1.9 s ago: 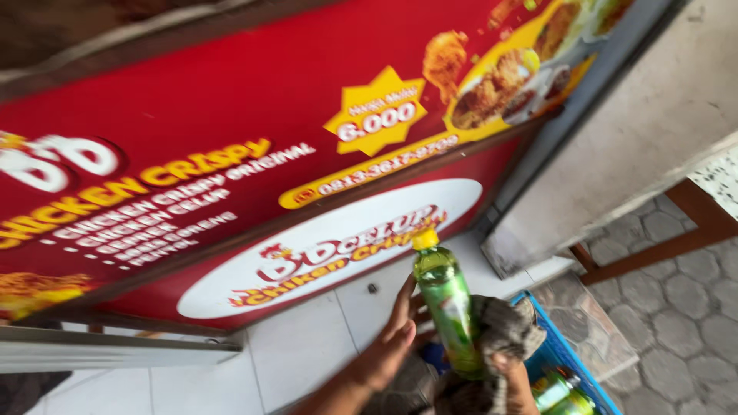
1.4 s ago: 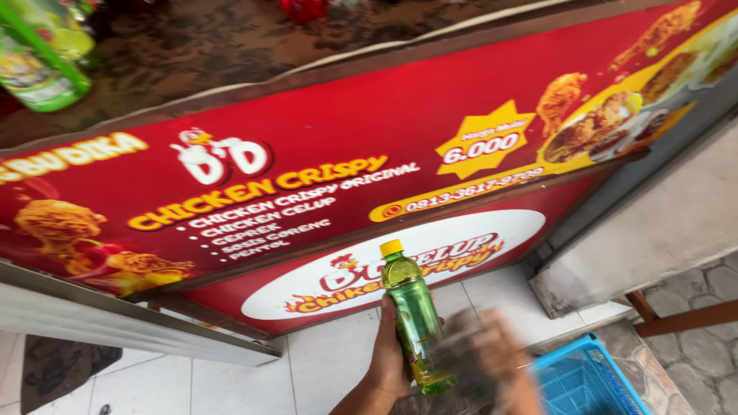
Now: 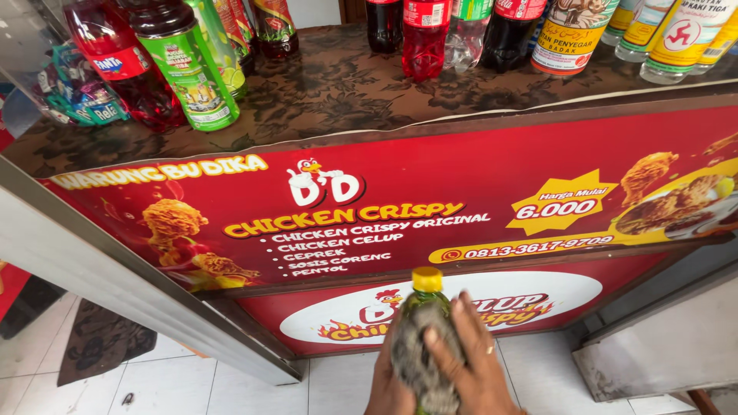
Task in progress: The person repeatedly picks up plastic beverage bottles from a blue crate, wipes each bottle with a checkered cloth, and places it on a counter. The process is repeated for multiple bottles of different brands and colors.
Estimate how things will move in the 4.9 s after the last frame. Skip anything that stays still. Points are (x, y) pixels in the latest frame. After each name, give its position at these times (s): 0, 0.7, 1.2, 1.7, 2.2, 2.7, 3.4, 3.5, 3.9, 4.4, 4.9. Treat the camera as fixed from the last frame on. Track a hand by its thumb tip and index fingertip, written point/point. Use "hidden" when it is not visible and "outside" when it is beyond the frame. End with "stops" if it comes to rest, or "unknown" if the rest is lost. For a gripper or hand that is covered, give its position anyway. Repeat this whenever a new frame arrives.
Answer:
grey checkered cloth: (422, 352) (466, 295) (486, 301) (488, 315) (501, 323) (438, 290) (453, 329) (469, 329) (459, 252) (432, 316) (451, 285)
green tea bottle with yellow cap: (427, 340) (464, 358) (482, 363) (450, 311) (449, 287) (441, 308) (400, 276) (402, 278) (434, 291) (404, 306) (388, 287)
left hand: (409, 340)/(415, 304) (448, 354)/(446, 313) (469, 358)/(465, 314) (428, 313)/(422, 269) (412, 288)/(417, 257) (412, 309)/(416, 268) (378, 286)/(389, 253) (375, 284)/(390, 255) (400, 300)/(416, 261) (400, 337)/(364, 277) (349, 290)/(364, 252)
right hand: (429, 372)/(429, 333) (477, 313)/(481, 283) (500, 322)/(505, 289) (476, 343)/(487, 302) (465, 360)/(469, 310) (447, 327)/(452, 269) (451, 350)/(454, 313) (457, 347)/(456, 315) (457, 263)/(434, 256) (437, 288)/(406, 293) (470, 277)/(451, 276)

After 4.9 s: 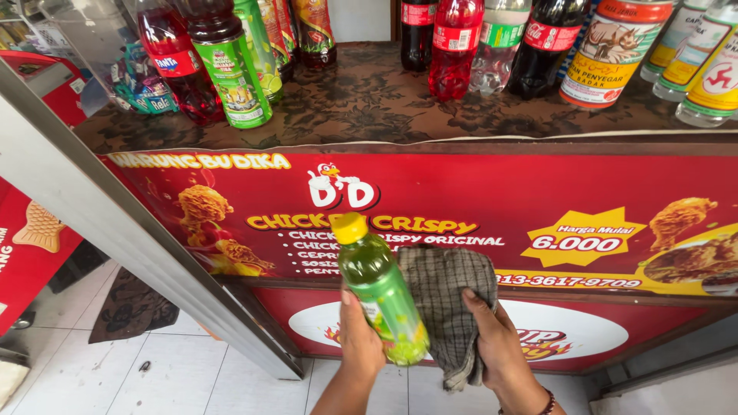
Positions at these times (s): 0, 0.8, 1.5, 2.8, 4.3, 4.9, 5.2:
grey checkered cloth: (450, 302) (414, 303) (349, 301) (321, 273) (493, 410) outside outside
green tea bottle with yellow cap: (383, 293) (367, 294) (333, 268) (311, 12) hidden hidden hidden
left hand: (345, 290)/(366, 257) (329, 294)/(345, 254) (288, 284)/(298, 229) (288, 279)/(310, 246) (456, 395)/(457, 351) outside outside
right hand: (469, 296)/(452, 294) (384, 347)/(405, 291) (328, 325)/(340, 240) (304, 52)/(324, 8) (489, 414)/(512, 373) outside outside

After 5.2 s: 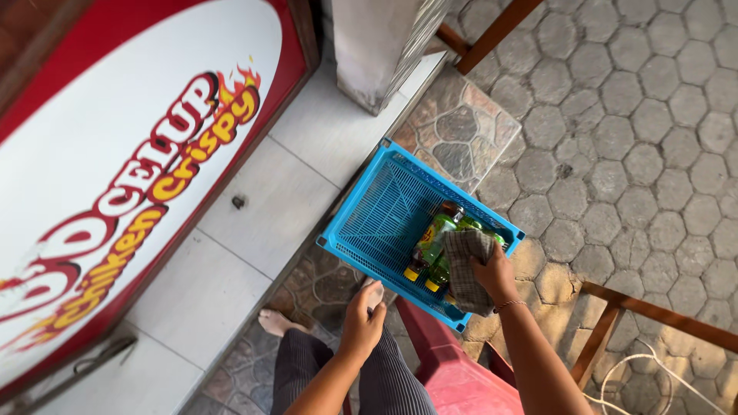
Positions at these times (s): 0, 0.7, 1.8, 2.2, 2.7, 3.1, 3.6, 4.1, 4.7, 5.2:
grey checkered cloth: (468, 267) (483, 255) (464, 248) (481, 260) (490, 261) (491, 261) (331, 328) outside hidden hidden
brown Fruit Tea bottle: (431, 240) (427, 219) (383, 268) (366, 223) (362, 209) (375, 237) (335, 254) (83, 375) outside outside
left hand: (382, 301)/(378, 281) (383, 281)/(374, 261) (374, 265)/(377, 247) (363, 226)/(351, 209) (362, 207)/(347, 197) (363, 237)/(367, 226) (315, 275)/(334, 247) outside/(114, 345) outside outside
right hand: (469, 256)/(489, 233) (407, 247)/(395, 231) (461, 253)/(469, 228) (483, 263)/(498, 240) (493, 264)/(506, 240) (494, 254)/(497, 246) (327, 343)/(328, 286) (140, 365)/(109, 313) unknown

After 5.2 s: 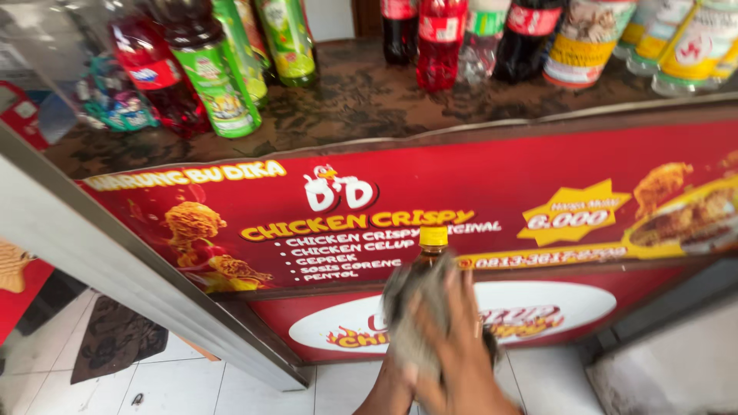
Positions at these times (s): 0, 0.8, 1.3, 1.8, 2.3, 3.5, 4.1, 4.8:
grey checkered cloth: (424, 317) (531, 263) (493, 324) (482, 352) (489, 316) (354, 364) (336, 345) (346, 339)
brown Fruit Tea bottle: (431, 294) (504, 337) (451, 265) (453, 284) (444, 321) (335, 62) (303, 22) (295, 22)
left hand: (414, 332)/(430, 293) (482, 352)/(477, 312) (448, 291)/(434, 255) (465, 315)/(426, 274) (431, 342)/(420, 293) (333, 317)/(348, 311) (314, 321)/(333, 317) (324, 320)/(345, 318)
right hand: (412, 364)/(421, 312) (515, 236)/(501, 215) (485, 325)/(480, 283) (496, 318)/(464, 318) (494, 300)/(491, 260) (311, 130)/(331, 75) (296, 57)/(315, 18) (298, 92)/(315, 43)

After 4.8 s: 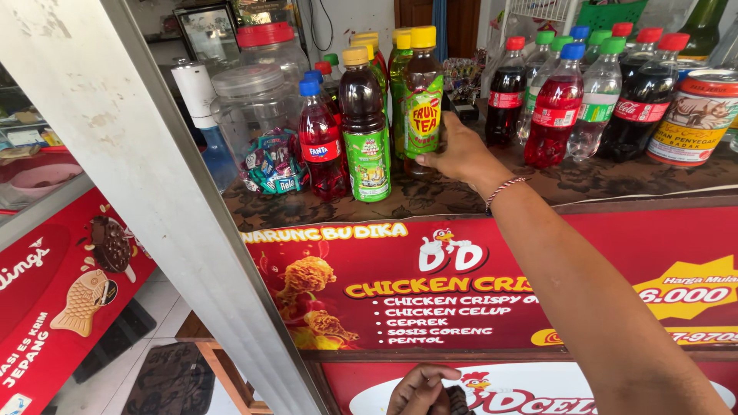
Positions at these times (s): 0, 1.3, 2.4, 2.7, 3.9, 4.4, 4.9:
grey checkered cloth: (457, 401) (447, 397) outside outside outside outside outside
brown Fruit Tea bottle: (423, 106) (422, 135) hidden hidden hidden hidden hidden
left hand: (433, 378)/(453, 378) (438, 320)/(455, 315) (591, 375)/(597, 365) outside outside outside outside
right hand: (420, 161)/(435, 122) (422, 157)/(432, 122) outside outside outside outside outside

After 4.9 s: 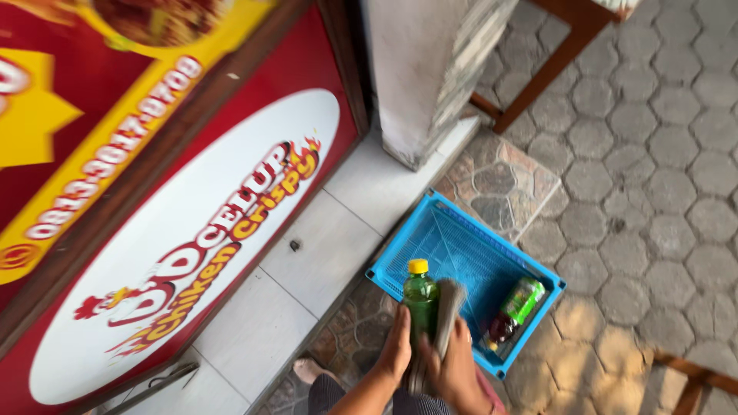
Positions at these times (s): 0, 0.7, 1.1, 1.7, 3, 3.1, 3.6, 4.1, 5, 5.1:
grey checkered cloth: (441, 329) (282, 331) (158, 394) outside outside outside outside outside hidden hidden
green tea bottle with yellow cap: (421, 311) (281, 303) outside outside outside outside outside outside hidden hidden
left hand: (410, 311)/(427, 296) (272, 322)/(309, 292) (199, 395)/(267, 384) outside outside outside outside outside unknown
right hand: (418, 342)/(433, 308) (282, 386)/(277, 333) (133, 400)/(127, 353) outside outside outside outside outside unknown

